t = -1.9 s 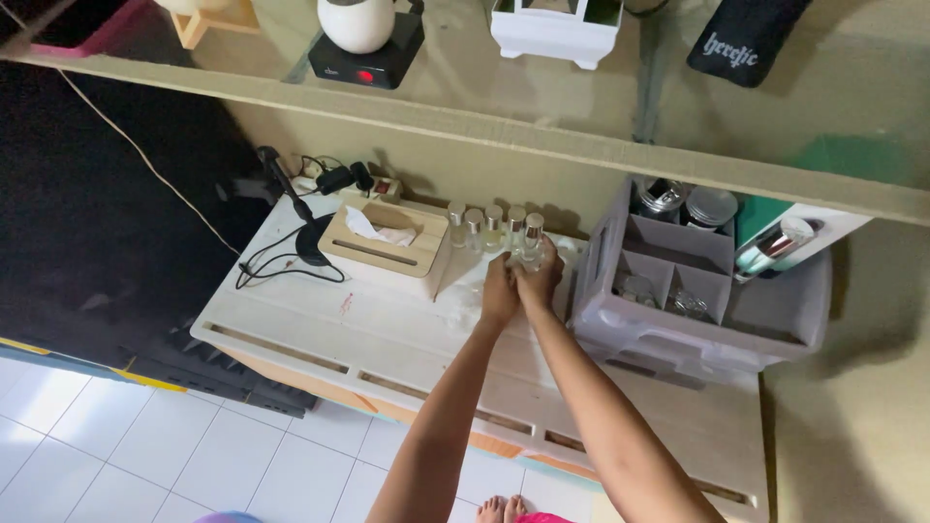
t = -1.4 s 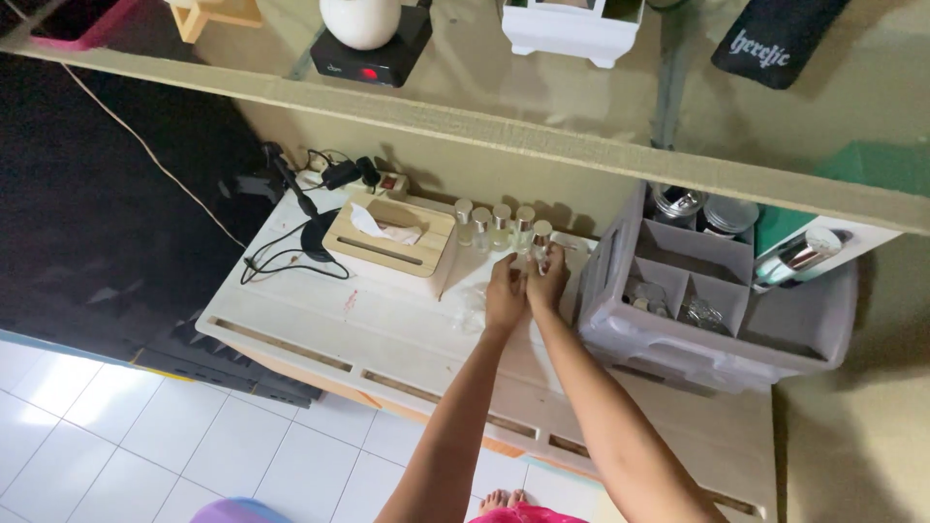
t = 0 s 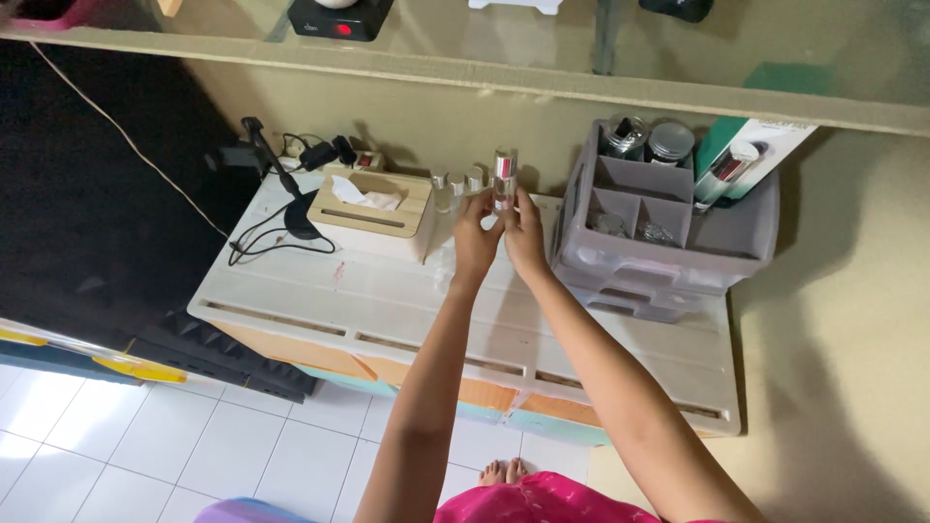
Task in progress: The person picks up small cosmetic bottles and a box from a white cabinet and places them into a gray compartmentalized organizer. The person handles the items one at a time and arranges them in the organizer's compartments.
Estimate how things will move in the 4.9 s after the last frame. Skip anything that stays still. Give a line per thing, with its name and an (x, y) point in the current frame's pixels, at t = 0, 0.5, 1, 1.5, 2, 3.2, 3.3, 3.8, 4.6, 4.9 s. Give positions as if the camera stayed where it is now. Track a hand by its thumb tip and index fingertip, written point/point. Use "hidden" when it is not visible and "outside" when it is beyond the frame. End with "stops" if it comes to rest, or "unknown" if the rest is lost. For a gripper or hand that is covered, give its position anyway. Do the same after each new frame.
clear glass bottle with silver cap: (504, 180) (519, 158) (574, 152) (719, 171) (780, 193) (760, 185) (759, 183) (758, 180) (753, 191) (753, 191)
left hand: (508, 209)/(493, 189) (522, 190)/(508, 168) (578, 189)/(568, 161) (698, 211)/(699, 182) (724, 225)/(730, 197) (714, 216)/(714, 169) (708, 217)/(713, 169) (705, 214)/(708, 176) (690, 208)/(669, 169) (583, 203)/(562, 167)
right hand: (504, 198)/(508, 179) (515, 185)/(531, 162) (569, 186)/(590, 157) (685, 198)/(729, 178) (749, 216)/(792, 202) (731, 218)/(759, 194) (734, 219)/(762, 197) (733, 220)/(760, 197) (716, 211)/(775, 194) (589, 201)/(608, 194)

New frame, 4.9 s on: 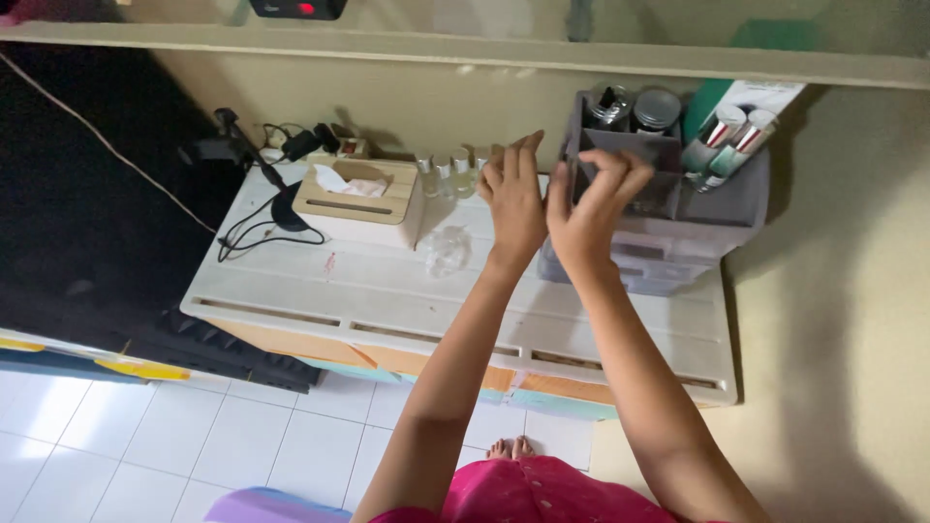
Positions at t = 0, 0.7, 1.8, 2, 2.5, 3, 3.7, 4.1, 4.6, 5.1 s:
clear glass bottle with silver cap: (481, 163) (481, 163) (483, 186) (485, 192) (487, 190) (478, 161) (575, 112) (684, 126) (713, 163) (708, 162)
left hand: (562, 171)/(539, 134) (476, 213)/(471, 191) (485, 211)/(472, 191) (484, 215)/(473, 195) (489, 213)/(476, 199) (492, 186)/(462, 184) (573, 162)/(555, 137) (674, 178)/(662, 149) (687, 178)/(690, 166) (691, 185)/(681, 164)
right hand: (565, 166)/(583, 158) (477, 208)/(495, 187) (476, 196)/(487, 184) (477, 199)/(489, 186) (486, 198)/(496, 171) (452, 188)/(492, 149) (562, 140)/(595, 97) (659, 150)/(704, 116) (695, 181)/(736, 152) (698, 192)/(733, 163)

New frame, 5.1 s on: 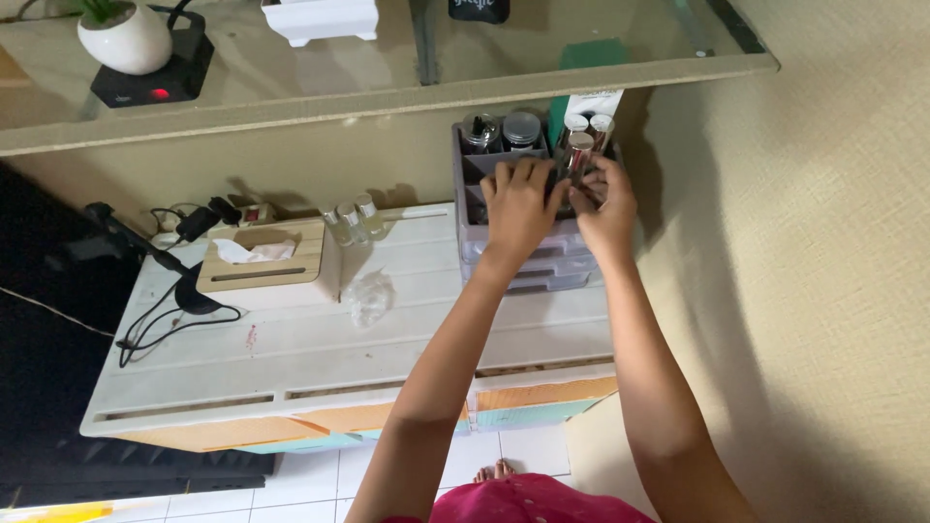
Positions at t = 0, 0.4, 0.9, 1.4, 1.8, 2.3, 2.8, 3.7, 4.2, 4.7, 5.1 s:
yellowish glass bottle with silver cap: (372, 216) (372, 216) (372, 216) (372, 216) (372, 216) (372, 216) (371, 217) (379, 239) (374, 209) (417, 186) (520, 162)
left hand: (563, 185)/(550, 169) (562, 182)/(551, 172) (525, 187)/(519, 177) (417, 206)/(409, 197) (374, 235)/(367, 232) (389, 265)/(378, 250) (384, 260)/(371, 247) (389, 238)/(376, 227) (384, 209)/(362, 193) (427, 200)/(407, 169) (527, 183)/(508, 147)
right hand: (574, 189)/(593, 160) (567, 202)/(583, 174) (593, 193)/(601, 162) (430, 213)/(418, 205) (382, 236)/(369, 222) (392, 251)/(392, 225) (377, 240)/(380, 217) (387, 257)/(387, 237) (385, 240)/(387, 209) (418, 219)/(428, 187) (509, 203)/(527, 179)

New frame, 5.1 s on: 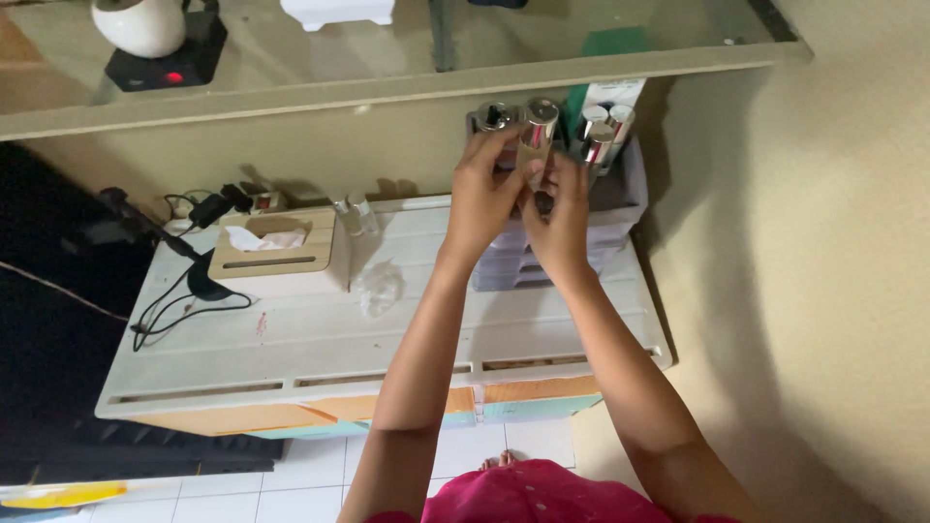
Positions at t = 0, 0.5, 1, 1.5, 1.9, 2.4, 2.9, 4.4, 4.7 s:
yellowish glass bottle with silver cap: (536, 139) (642, 150) (624, 154) stops
left hand: (543, 163)/(524, 126) (611, 168)/(607, 131) (598, 180)/(588, 139) (600, 177)/(585, 142) (598, 182)/(581, 146) (598, 183)/(580, 145) (549, 183)/(529, 149) (378, 248)/(358, 231) (383, 247)/(363, 226)
right hand: (523, 184)/(542, 159) (615, 184)/(643, 163) (599, 187)/(620, 178) (603, 185)/(621, 185) (600, 187)/(627, 169) (600, 191)/(624, 180) (570, 190)/(593, 152) (357, 230)/(369, 208) (360, 230)/(372, 216)

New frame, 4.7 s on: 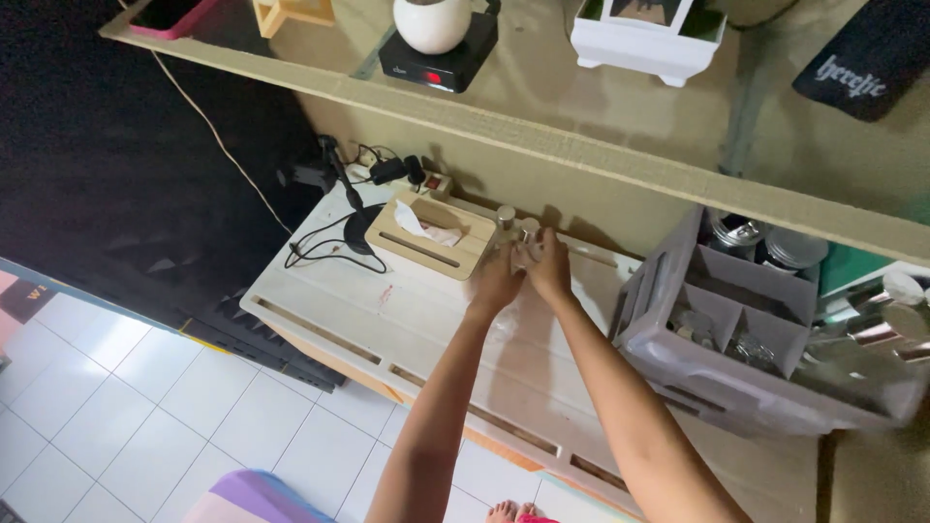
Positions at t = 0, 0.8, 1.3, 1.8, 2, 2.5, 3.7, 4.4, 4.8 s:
clear glass bottle with silver cap: (527, 243) (542, 239) (615, 256) (790, 311) (890, 350) (906, 371) (880, 395) (879, 361) (929, 391)
left hand: (527, 270)/(518, 242) (554, 291)/(536, 264) (621, 327)/(602, 293) (759, 369)/(747, 318) (827, 409)/(832, 351) (825, 411)/(828, 349) (821, 413)/(823, 366) (826, 400)/(813, 363) (824, 426)/(812, 363)
right hand: (517, 249)/(534, 240) (530, 239)/(551, 229) (607, 246)/(617, 245) (747, 317)/(809, 299) (849, 355)/(911, 346) (852, 374)/outside (838, 396)/(907, 392) (831, 370)/(904, 369) (881, 387)/outside

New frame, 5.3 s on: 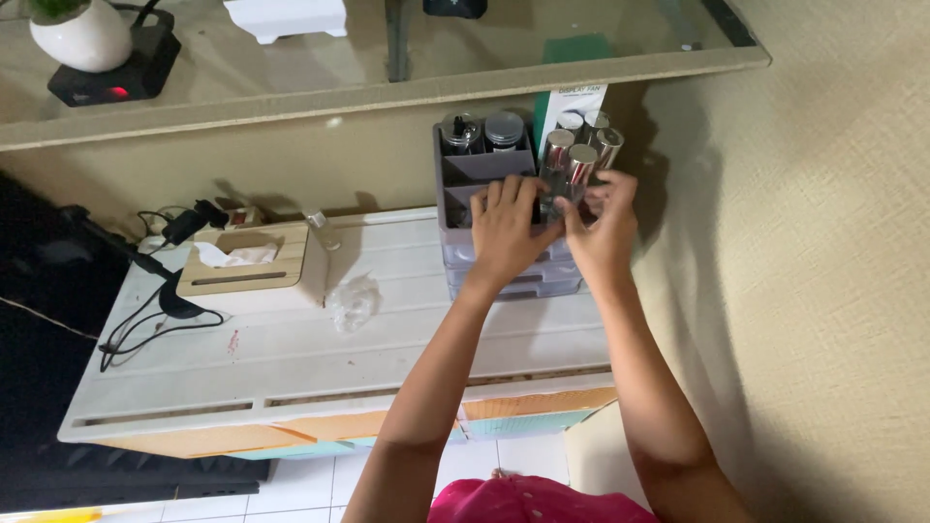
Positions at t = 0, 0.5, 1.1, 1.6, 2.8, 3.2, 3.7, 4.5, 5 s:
pale glass bottle with silver cap: (323, 231) (323, 231) (323, 231) (323, 231) (323, 231) (323, 231) (332, 228) (348, 224) (381, 239)
left hand: (562, 229)/(541, 194) (581, 210)/(535, 181) (575, 212)/(545, 193) (579, 212)/(541, 192) (411, 217)/(391, 213) (314, 256)/(301, 246) (324, 225)/(299, 207) (351, 218)/(330, 206) (383, 239)/(369, 222)
right hand: (556, 201)/(599, 175) (584, 194)/(618, 156) (588, 201)/(615, 164) (587, 197)/(617, 161) (425, 218)/(411, 215) (347, 254)/(335, 229) (340, 251)/(343, 222) (346, 246)/(351, 227) (376, 263)/(385, 241)

